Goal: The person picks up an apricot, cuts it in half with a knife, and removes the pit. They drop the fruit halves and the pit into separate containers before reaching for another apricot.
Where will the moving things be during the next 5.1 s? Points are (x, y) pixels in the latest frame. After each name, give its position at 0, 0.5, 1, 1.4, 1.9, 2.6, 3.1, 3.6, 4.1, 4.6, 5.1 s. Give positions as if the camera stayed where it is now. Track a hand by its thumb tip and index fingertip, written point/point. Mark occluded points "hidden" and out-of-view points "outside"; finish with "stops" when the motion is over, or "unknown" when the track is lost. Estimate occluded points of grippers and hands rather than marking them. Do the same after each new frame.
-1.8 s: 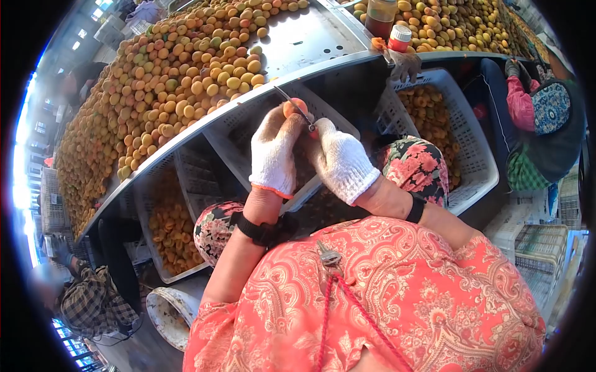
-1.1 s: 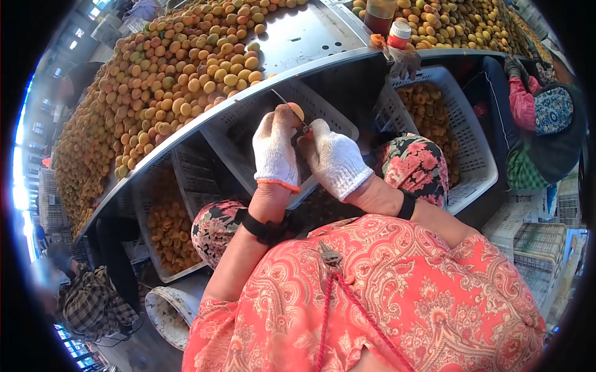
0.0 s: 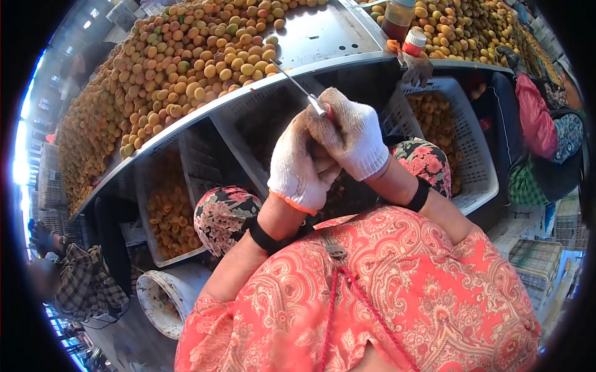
red-handled curved knife: (311, 99) (327, 78) (307, 93) (300, 117) (348, 90) (350, 88) (395, 102) (397, 106) (399, 103) (400, 100) (405, 105)
orange-red apricot: (314, 130) (311, 113) (319, 123) (325, 131) (332, 141) (308, 143) (311, 137) (311, 134) (310, 138) (314, 141) (329, 135)
left hand: (305, 113)/(320, 117) (311, 107)/(317, 106) (294, 106)/(318, 108) (296, 116)/(325, 132) (323, 122)/(327, 149) (283, 114)/(315, 127) (301, 117)/(319, 116) (306, 120)/(319, 120) (310, 125)/(318, 120) (322, 130)/(325, 117) (345, 131)/(343, 126)
right hand: (309, 115)/(320, 110) (317, 95)/(320, 105) (306, 113)/(319, 112) (304, 135)/(319, 122) (342, 102)/(332, 111) (331, 106)/(328, 111) (359, 89)/(357, 96) (370, 81)/(359, 97) (368, 81)/(356, 95) (373, 75)/(357, 104) (387, 74)/(389, 114)

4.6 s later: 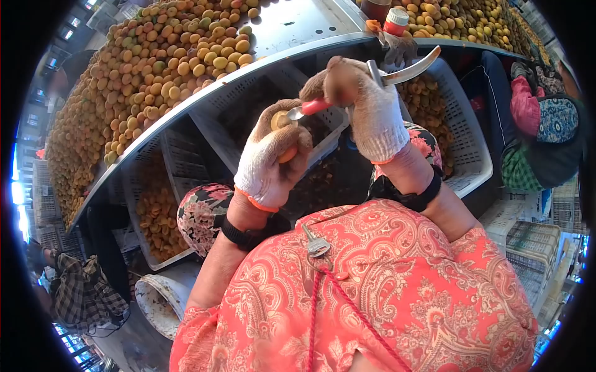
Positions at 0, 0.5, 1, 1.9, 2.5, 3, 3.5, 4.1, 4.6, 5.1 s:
red-handled curved knife: (374, 80) (382, 86) (366, 72) (274, 135) (291, 109) (294, 98) (254, 117) (261, 122) (261, 126) (264, 118)
orange-red apricot: (284, 133) (301, 124) (270, 129) (250, 184) hidden hidden hidden hidden hidden hidden
yellow-orange apricot: hidden hidden hidden hidden hidden hidden (208, 112) (227, 115) (227, 102) (236, 100)
left hand: (291, 120)/(295, 106) (318, 119)/(316, 113) (262, 104)/(278, 113) (233, 147)/(249, 145) (133, 114)/(127, 100) (161, 91)/(162, 75) (222, 132)/(208, 85) (246, 129)/(233, 96) (210, 97)/(237, 92) (217, 94)/(233, 86)
right hand: (341, 54)/(325, 88) (359, 52)/(365, 97) (334, 52)/(333, 77) (244, 147)/(246, 139) (291, 127)/(291, 127) (295, 113)/(295, 118) (258, 138)/(271, 137) (270, 148)/(281, 142) (265, 147)/(278, 138) (271, 141)/(280, 131)

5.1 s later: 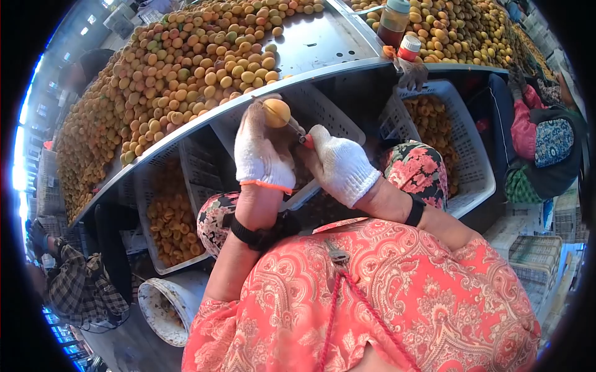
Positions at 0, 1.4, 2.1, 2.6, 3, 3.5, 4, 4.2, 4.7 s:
red-handled curved knife: (299, 131) (314, 119) (306, 85) (304, 86) (316, 89) (278, 109) (271, 123) (294, 99) (285, 114)
yellow-orange apricot: (275, 113) (279, 111) (307, 126) hidden hidden hidden hidden hidden hidden
left hand: (259, 105)/(272, 100) (260, 105)/(283, 108) (298, 119)/(311, 110) (300, 119)/(313, 120) (312, 118)/(321, 123) (279, 121)/(304, 136) (286, 122)/(313, 136) (286, 120)/(308, 116) (293, 126)/(320, 136)
right hand: (304, 152)/(313, 143) (310, 139)/(316, 133) (301, 106)/(302, 109) (302, 106)/(308, 104) (311, 102)/(313, 107) (282, 123)/(289, 120) (288, 133)/(290, 122) (296, 114)/(303, 115) (296, 126)/(302, 123)

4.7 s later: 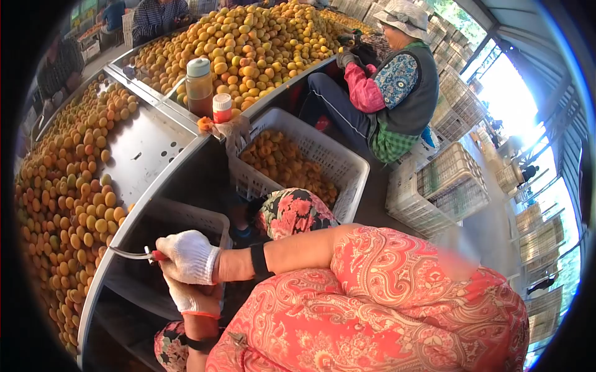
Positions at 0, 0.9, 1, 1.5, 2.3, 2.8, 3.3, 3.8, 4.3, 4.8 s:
red-handled curved knife: (147, 256) (152, 257) (151, 256) (159, 248) (169, 253) (173, 255) (179, 275) (199, 273) (204, 270) (182, 260)
yellow-orange apricot: hidden (170, 269) hidden hidden hidden (154, 264) (154, 265) (176, 271) (170, 278) (154, 265)
left hand: (161, 260)/(188, 252) (154, 259)/(168, 254) (154, 256)/(167, 250) (166, 251)/(177, 248) (183, 251)/(200, 247) (160, 269)/(152, 252) (163, 269)/(151, 250) (192, 295)/(191, 271) (187, 293)/(158, 258) (167, 279)/(140, 241)
right hand: (163, 261)/(166, 254) (168, 267)/(169, 253) (172, 266)/(166, 249) (185, 267)/(172, 248) (203, 270)/(188, 254) (192, 271)/(195, 262) (188, 282)/(192, 281) (210, 293)/(203, 280) (220, 290)/(215, 281) (192, 278)/(194, 271)

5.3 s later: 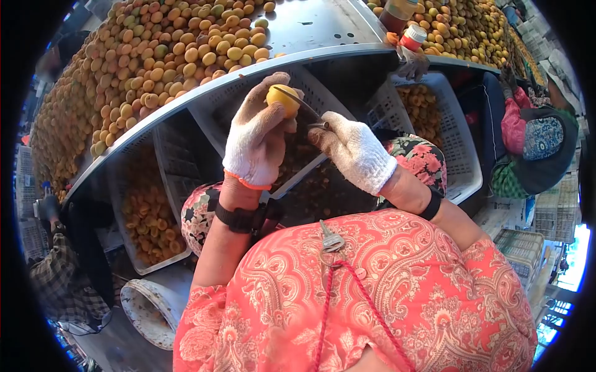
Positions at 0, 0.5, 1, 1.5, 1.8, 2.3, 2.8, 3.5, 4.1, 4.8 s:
red-handled curved knife: (317, 117) (302, 121) (296, 115) (370, 58) (394, 56) (391, 62) (365, 73) (359, 40) (394, 45) (345, 72)
yellow-orange apricot: (282, 100) (279, 105) (278, 99) (292, 106) (310, 118) (317, 120) (319, 122) (323, 123) (320, 117) (318, 128)
left hand: (276, 103)/(285, 80) (268, 103)/(289, 88) (269, 97)/(285, 89) (285, 106)/(297, 91) (294, 110)/(315, 105) (303, 103)/(330, 111) (310, 102)/(323, 117) (317, 112)/(328, 106) (308, 103)/(328, 107) (320, 118)/(328, 116)
right hand: (315, 135)/(319, 135) (299, 137)/(303, 130) (293, 131)/(296, 130) (337, 71)/(333, 65) (350, 59)/(348, 57) (346, 65)/(336, 66) (315, 80)/(319, 83) (325, 40)/(332, 62) (358, 36)/(351, 51) (301, 73)/(308, 79)

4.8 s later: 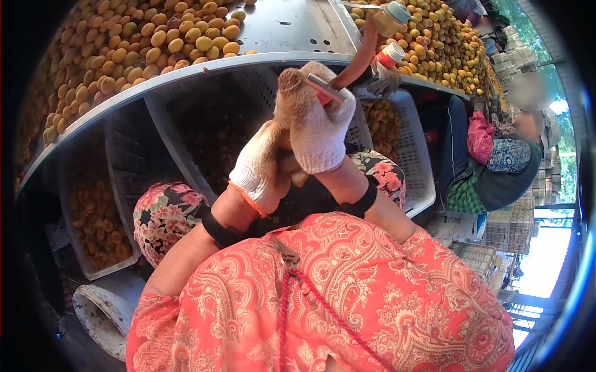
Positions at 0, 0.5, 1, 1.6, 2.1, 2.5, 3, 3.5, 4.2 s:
red-handled curved knife: (332, 86) (304, 103) (308, 81) (312, 92) (287, 103) (274, 111) (291, 111) (285, 130) (276, 128)
yellow-orange apricot: (284, 139) hidden hidden (272, 120) (276, 125) (267, 118) (254, 109) (256, 112) (256, 115)
left hand: (288, 130)/(297, 128) (287, 129)/(293, 117) (289, 131)/(293, 122) (274, 121)/(279, 101) (266, 118)/(279, 120) (263, 118)/(277, 118) (248, 110)/(263, 104) (262, 115)/(261, 107) (244, 104)/(259, 120)
right hand: (282, 78)/(287, 87) (264, 98)/(278, 106) (274, 85)/(275, 88) (287, 117)/(292, 97) (273, 132)/(280, 117) (270, 136)/(283, 117) (284, 133)/(289, 130) (282, 150)/(290, 147) (278, 146)/(288, 141)

